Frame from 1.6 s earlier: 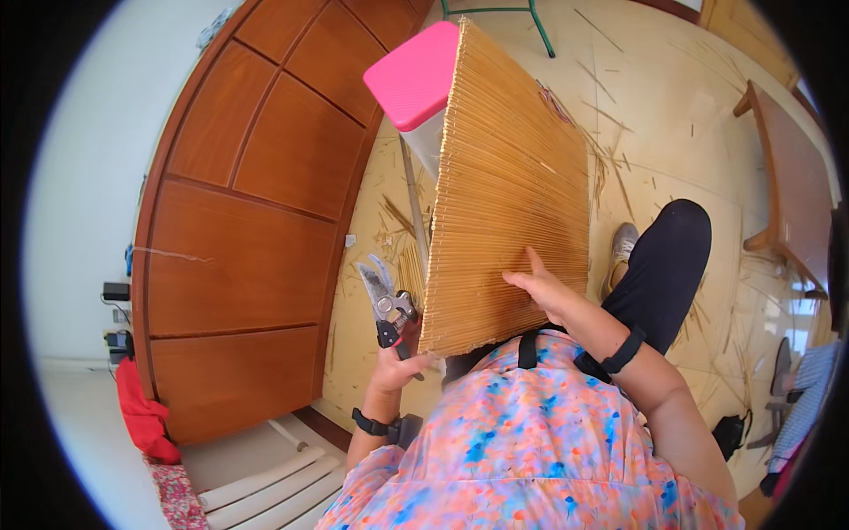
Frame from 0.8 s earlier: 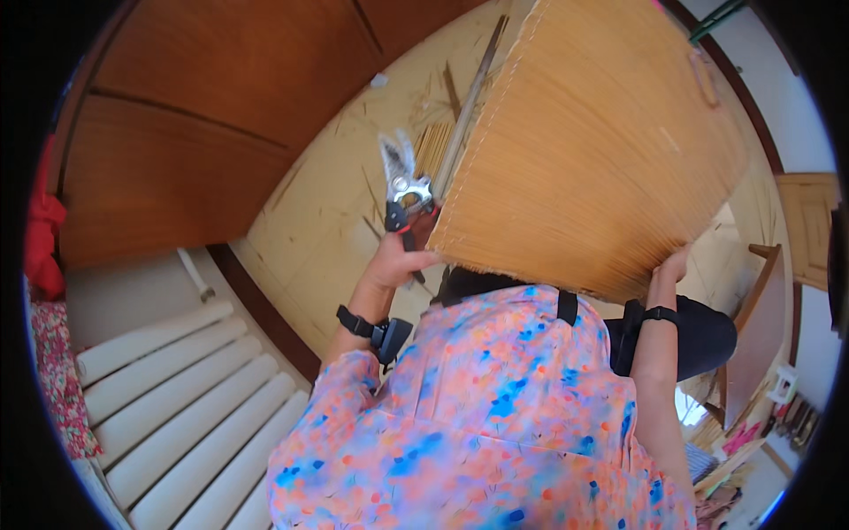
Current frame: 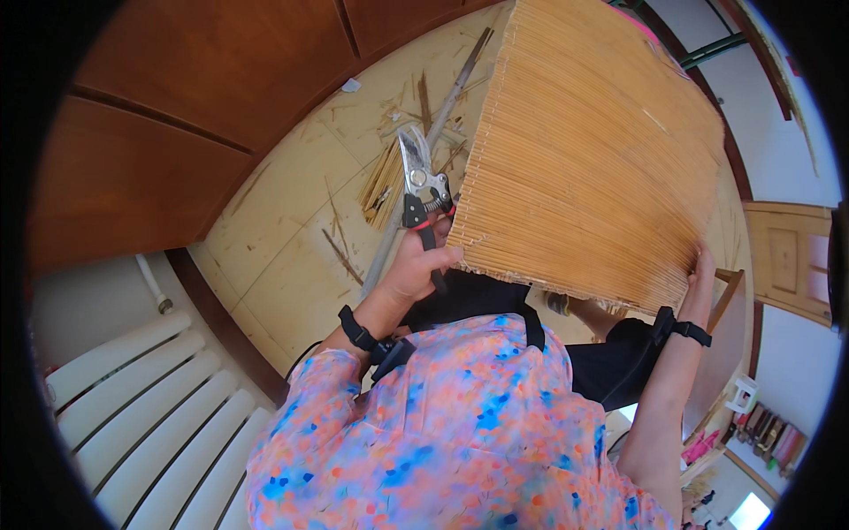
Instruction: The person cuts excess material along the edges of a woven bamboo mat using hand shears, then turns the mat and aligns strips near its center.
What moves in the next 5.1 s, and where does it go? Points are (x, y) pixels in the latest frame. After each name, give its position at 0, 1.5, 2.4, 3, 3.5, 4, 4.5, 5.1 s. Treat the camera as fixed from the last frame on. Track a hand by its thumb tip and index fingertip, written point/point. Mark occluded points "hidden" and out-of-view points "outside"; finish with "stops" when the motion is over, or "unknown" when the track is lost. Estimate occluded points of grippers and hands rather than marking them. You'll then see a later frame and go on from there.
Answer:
woven bamboo mat: (604, 162) (568, 210) (624, 182) (637, 197) (636, 199) (628, 201) stops
black and red hand shears: (424, 196) (373, 269) (447, 254) (464, 261) (459, 263) (454, 260) (451, 261) (432, 261)
left hand: (456, 255)/(457, 205) (374, 336)/(397, 280) (446, 315)/(434, 255) (451, 328)/(441, 259) (440, 326)/(436, 260) (435, 320)/(436, 269) (431, 325)/(435, 286) (423, 320)/(429, 295)
right hand: (700, 238)/(694, 238) (556, 332)/(554, 310) (588, 303)/(595, 277) (587, 322)/(593, 294) (584, 326)/(583, 299) (579, 327)/(577, 302) stops

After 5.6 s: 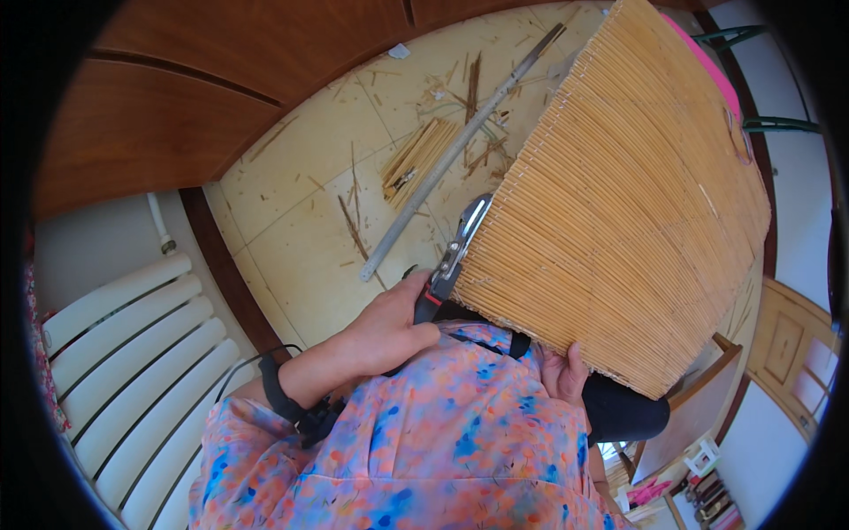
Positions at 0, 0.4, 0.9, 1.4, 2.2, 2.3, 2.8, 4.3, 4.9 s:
black and red hand shears: (448, 266) (459, 269) (458, 268) (462, 264) (444, 250) (438, 250) (464, 250) (473, 227) (483, 228)
left hand: (431, 333)/(435, 277) (437, 335)/(444, 275) (434, 333)/(439, 279) (438, 330)/(436, 284) (428, 319)/(430, 288) (427, 317)/(433, 289) (439, 310)/(441, 256) (452, 288)/(449, 237) (469, 288)/(462, 245)

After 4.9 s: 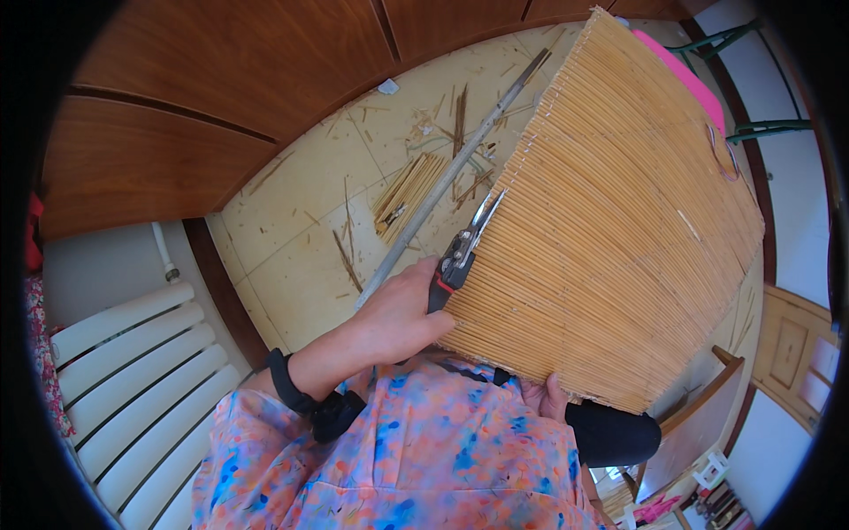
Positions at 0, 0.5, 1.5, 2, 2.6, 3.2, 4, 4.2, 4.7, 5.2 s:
black and red hand shears: (459, 256) (459, 254) (458, 256) (456, 253) (440, 249) (464, 244) (470, 235) (471, 233) (472, 230) (459, 220)
left hand: (447, 314)/(440, 272) (446, 314)/(440, 275) (442, 319)/(441, 284) (443, 313)/(438, 276) (434, 302)/(426, 276) (452, 299)/(445, 264) (458, 288)/(451, 255) (460, 285)/(451, 253) (457, 283)/(445, 256) (444, 278)/(434, 246)

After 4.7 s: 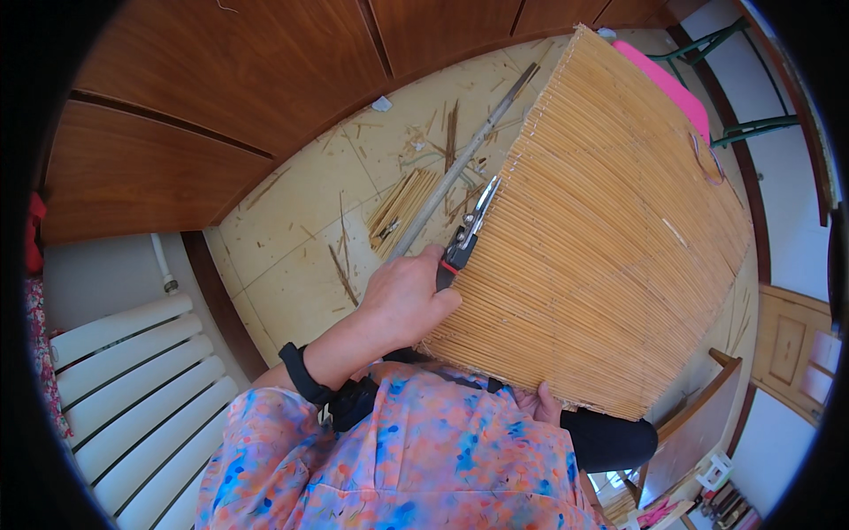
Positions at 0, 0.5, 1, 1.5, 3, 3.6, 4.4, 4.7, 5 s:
black and red hand shears: (462, 241) (449, 231) (469, 228) (470, 227) (480, 205) (477, 202) (497, 175) (497, 183) (498, 182)
left hand: (448, 292)/(436, 266) (436, 288)/(426, 258) (457, 280)/(445, 254) (453, 281)/(440, 251) (468, 258)/(452, 238) (463, 254)/(452, 227) (490, 222)/(470, 208) (489, 233)/(468, 211) (489, 233)/(470, 213)

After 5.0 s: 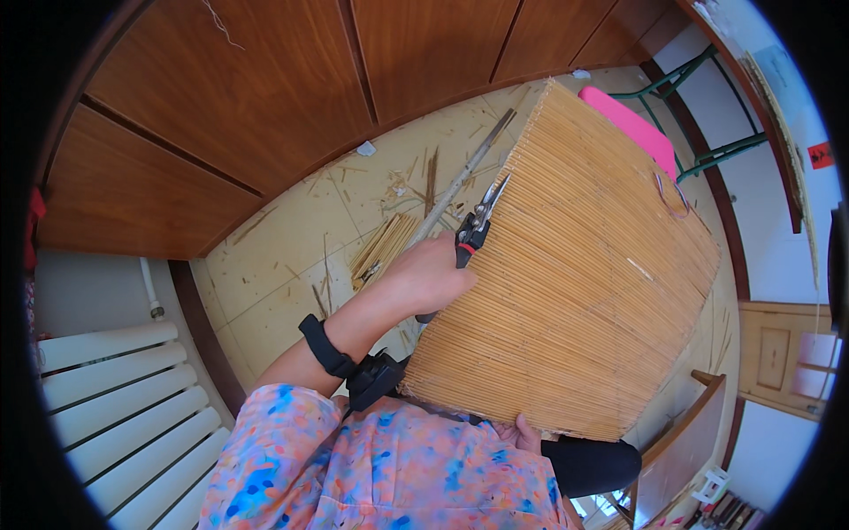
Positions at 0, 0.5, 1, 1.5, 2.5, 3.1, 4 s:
black and red hand shears: (474, 228) (473, 227) (471, 229) (464, 221) (483, 213) (478, 209) (490, 196)
left hand: (465, 275)/(448, 256) (466, 273)/(447, 253) (460, 271)/(444, 252) (458, 265)/(443, 251) (471, 255)/(453, 243) (470, 252)/(452, 240) (480, 238)/(464, 242)

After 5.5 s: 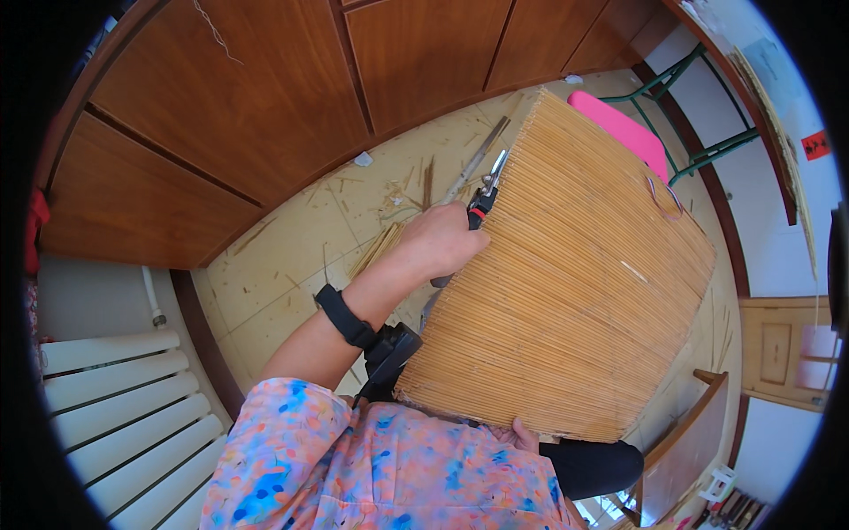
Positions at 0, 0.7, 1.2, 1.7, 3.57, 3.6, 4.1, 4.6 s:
black and red hand shears: (483, 197) (483, 197) (484, 195) (480, 196) (490, 175) stops
left hand: (476, 239)/(455, 234) (478, 239)/(457, 244) (477, 236)/(459, 240) (476, 236)/(460, 243) (487, 215)/(480, 223) (486, 216)/(480, 223) (484, 215)/(473, 221) (484, 216)/(470, 221)

